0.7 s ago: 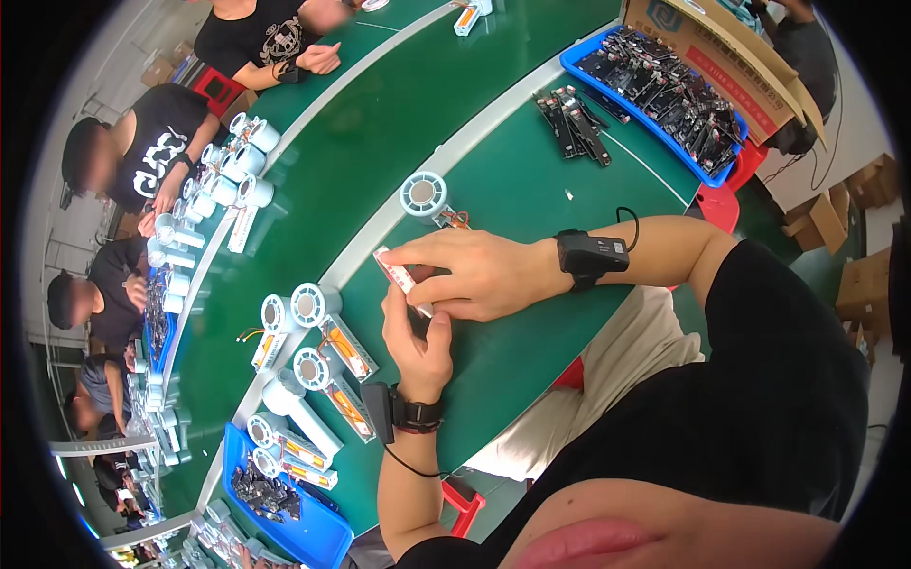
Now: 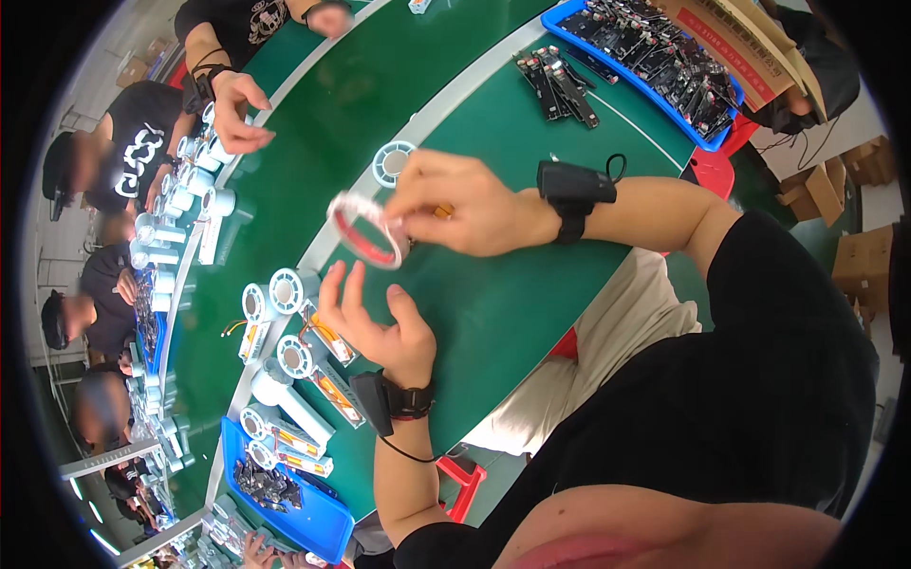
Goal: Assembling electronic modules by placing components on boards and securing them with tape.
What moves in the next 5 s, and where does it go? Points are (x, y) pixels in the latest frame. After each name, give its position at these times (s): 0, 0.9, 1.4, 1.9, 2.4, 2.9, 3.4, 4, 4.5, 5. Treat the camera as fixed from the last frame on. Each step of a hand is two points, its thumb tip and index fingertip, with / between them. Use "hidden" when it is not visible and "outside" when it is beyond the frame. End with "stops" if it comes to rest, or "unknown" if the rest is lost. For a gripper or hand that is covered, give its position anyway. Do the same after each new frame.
red and white tape roll: (367, 230) (357, 73) (318, 45) hidden hidden hidden hidden hidden hidden hidden
light blue handheld fan with orange battery: (401, 174) (401, 174) (401, 174) (401, 174) (401, 174) (401, 174) (422, 165) (420, 176) stops
narrow black circuit board: hidden (415, 222) (415, 222) (403, 235) (386, 226) (400, 228) (412, 210) (406, 212) (415, 240) (433, 232)
left hand: (387, 287)/(361, 262) (398, 278)/(379, 253) (401, 276)/(384, 249) (424, 249)/(395, 221) (395, 223)/(381, 208) (413, 226)/(391, 201) (428, 211)/(407, 198) (422, 211)/(404, 206) (401, 208)/(399, 203) (400, 212)/(401, 205)
right hand: (411, 232)/(386, 215) (406, 159)/(383, 84) (416, 151)/(396, 133) (406, 197)/(400, 196) (417, 207)/(413, 202) (430, 219)/(423, 203) (433, 190)/(427, 184) (424, 191)/(422, 181) (441, 199)/(433, 190) (449, 196)/(445, 189)

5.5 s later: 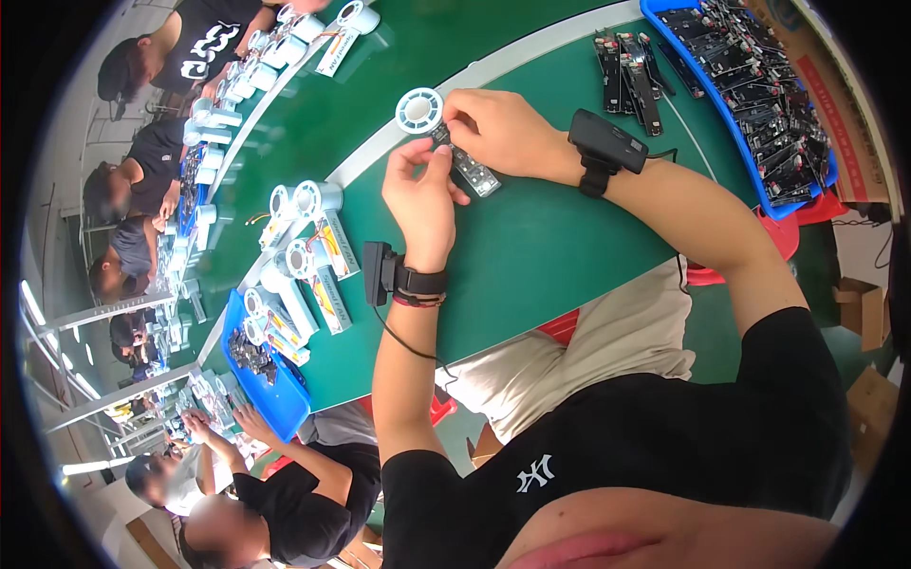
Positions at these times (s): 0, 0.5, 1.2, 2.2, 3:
light blue handheld fan with orange battery: (440, 134) (433, 136) (436, 134) (424, 135) (429, 42)
narrow black circuit board: (468, 166) (465, 167) (467, 165) (446, 159) hidden
left hand: (443, 148)/(433, 141) (444, 154)/(430, 136) (449, 160)/(434, 140) (468, 162)/(419, 133) (435, 78)/(421, 42)
right hand: (454, 128)/(453, 119) (451, 130)/(449, 121) (454, 133)/(455, 128) (445, 135)/(452, 127) (445, 89)/(449, 92)

